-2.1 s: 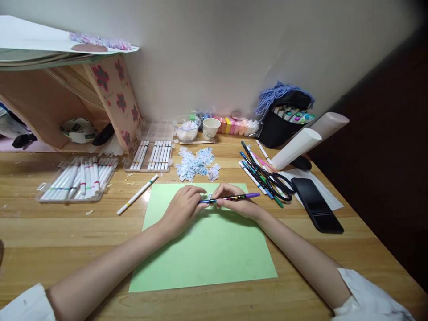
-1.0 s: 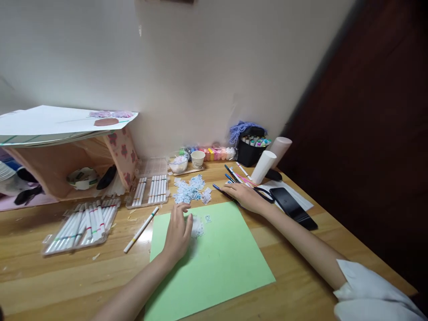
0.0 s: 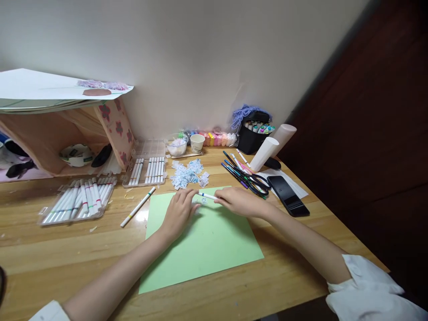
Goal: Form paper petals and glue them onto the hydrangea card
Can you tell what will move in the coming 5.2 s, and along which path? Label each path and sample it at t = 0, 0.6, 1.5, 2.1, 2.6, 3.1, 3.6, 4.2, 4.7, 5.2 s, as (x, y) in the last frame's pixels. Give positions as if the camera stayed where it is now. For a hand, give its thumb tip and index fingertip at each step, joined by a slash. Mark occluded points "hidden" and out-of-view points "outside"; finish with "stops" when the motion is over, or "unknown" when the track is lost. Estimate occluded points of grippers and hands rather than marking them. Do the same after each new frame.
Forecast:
white dual-tip marker with blue bands: (217, 199) (247, 170) (222, 193) (222, 195) (223, 196) (223, 196) (224, 196) (221, 200) (217, 202) (217, 201)
left hand: (198, 204)/(198, 190) (193, 202)/(192, 213) (205, 217)/(205, 217) (206, 217)/(205, 218) (206, 219)/(205, 217) (204, 214)/(202, 215) (204, 215)/(203, 214) (184, 194)/(186, 203) (193, 200)/(195, 208) (196, 202)/(197, 211)
right hand: (216, 200)/(220, 206) (240, 175)/(234, 174) (209, 198)/(212, 196) (211, 199)/(212, 198) (212, 202)/(213, 201) (213, 202)/(213, 201) (214, 202)/(215, 201) (211, 195)/(205, 197) (208, 199)/(201, 197) (208, 199)/(201, 196)

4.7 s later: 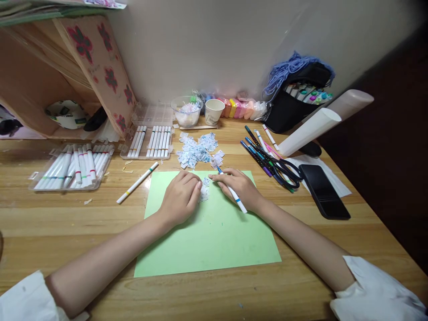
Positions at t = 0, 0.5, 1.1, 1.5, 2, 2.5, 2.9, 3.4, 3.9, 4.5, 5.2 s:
white dual-tip marker with blue bands: (232, 191) (232, 190) (225, 193) (228, 187) (244, 180) (242, 183) (244, 182) (244, 178) (245, 176) (248, 182) (243, 181)
small white and blue paper petal: hidden hidden (208, 192) (214, 187) (217, 186) stops
left hand: (201, 184)/(202, 193) (204, 187)/(204, 196) (204, 190)/(204, 198) (203, 189)/(203, 197) (215, 208)/(215, 205) (215, 209)/(215, 205) (216, 208)/(215, 206) (215, 209)/(215, 208) (216, 210)/(216, 207) (214, 207)/(214, 208) (213, 203)/(210, 204)
right hand: (219, 183)/(211, 180) (219, 184)/(210, 180) (211, 194)/(212, 186) (216, 189)/(221, 182) (226, 178)/(224, 181) (223, 183)/(224, 185) (223, 183)/(225, 185) (223, 176)/(226, 183) (226, 174)/(228, 182) (226, 177)/(229, 186) (221, 181)/(227, 190)

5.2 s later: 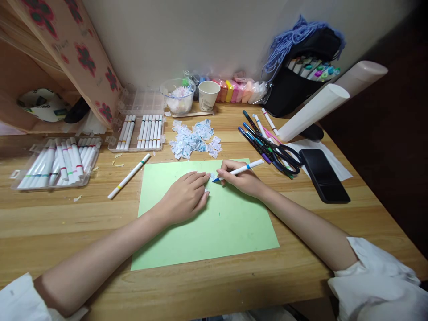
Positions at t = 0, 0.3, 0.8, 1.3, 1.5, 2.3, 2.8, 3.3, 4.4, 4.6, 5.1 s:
white dual-tip marker with blue bands: (240, 169) (240, 169) (238, 183) (219, 186) (217, 188) (226, 176) (229, 172) (249, 160) (244, 162) (243, 166) (238, 178)
small white and blue paper petal: hidden hidden hidden hidden (198, 186) (207, 179) (211, 174) (216, 172) (217, 172) (216, 171) hidden
left hand: (209, 194)/(206, 194) (209, 193)/(206, 195) (183, 166)/(184, 182) (186, 167)/(188, 184) (188, 167)/(188, 184) (199, 184)/(199, 192) (208, 193)/(206, 198) (212, 196)/(209, 196) (212, 197)/(208, 195) (211, 196)/(210, 191) (202, 179)/(199, 184)
right hand: (217, 171)/(224, 180) (218, 169)/(224, 178) (216, 175)/(213, 181) (203, 191)/(206, 183) (202, 189)/(208, 186) (214, 177)/(216, 174) (217, 173)/(219, 170) (240, 149)/(226, 153) (224, 158)/(225, 171) (220, 162)/(224, 169) (221, 178)/(217, 180)

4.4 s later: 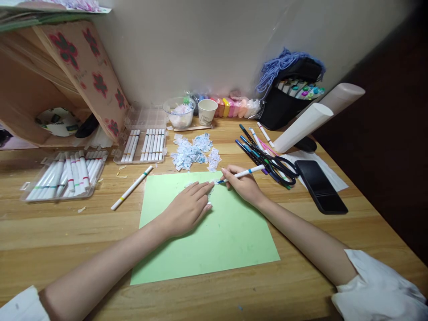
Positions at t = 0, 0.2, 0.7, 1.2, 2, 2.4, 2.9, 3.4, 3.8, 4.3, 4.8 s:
white dual-tip marker with blue bands: (241, 174) (241, 178) (236, 189) (231, 188) (235, 194) (218, 174) (235, 192) (247, 173) (237, 175) stops
left hand: (211, 207)/(208, 206) (211, 207)/(210, 202) (202, 190)/(199, 194) (205, 194)/(203, 198) (203, 192)/(208, 184) (209, 193)/(207, 201) (214, 206)/(209, 208) (212, 208)/(212, 212) (212, 207)/(209, 207) stops
right hand: (223, 170)/(224, 182) (219, 174)/(223, 180) (220, 189)/(216, 191) (221, 191)/(219, 189) (223, 190)/(219, 180) (217, 189)/(215, 160) (215, 188)/(208, 194) (230, 166)/(229, 163) (220, 173)/(226, 180) (220, 172)/(225, 179) (224, 168)/(226, 177)

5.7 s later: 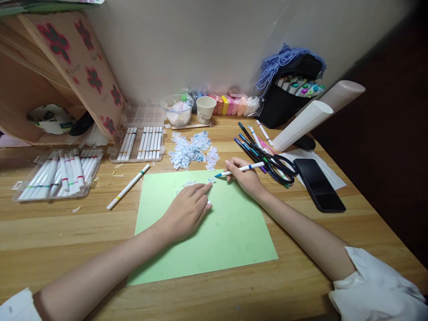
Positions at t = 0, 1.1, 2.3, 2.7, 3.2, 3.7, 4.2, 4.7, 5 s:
white dual-tip marker with blue bands: (241, 169) (236, 175) (243, 170) (233, 182) (225, 186) (226, 181) (240, 172) stops
small white and blue paper petal: hidden hidden hidden hidden (207, 193) (210, 183) stops
left hand: (210, 207)/(207, 208) (208, 199)/(206, 200) (207, 199)/(203, 204) (196, 189)/(198, 196) (204, 199)/(202, 204) (204, 199)/(203, 205) (210, 204)/(209, 204) stops
right hand: (225, 162)/(229, 174) (219, 173)/(222, 181) (230, 163)/(227, 172) (218, 178)/(212, 178) (211, 196)/(213, 186) (214, 186)/(218, 180) (221, 169)/(222, 176) stops

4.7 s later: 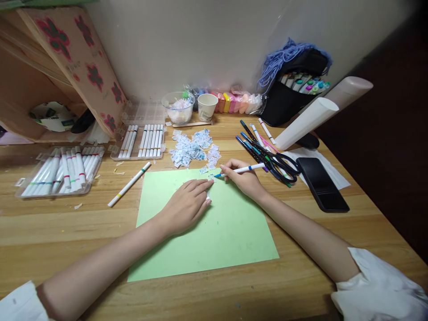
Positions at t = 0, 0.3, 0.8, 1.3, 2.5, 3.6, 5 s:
white dual-tip marker with blue bands: (241, 170) (242, 170) (239, 170) (240, 171) (239, 173) (246, 169) (235, 178)
right hand: (221, 166)/(223, 175) (222, 165)/(224, 174) (221, 167)/(220, 175) (223, 166)/(222, 176) (221, 169)/(221, 180) (231, 163)/(226, 172) (222, 173)/(214, 168)

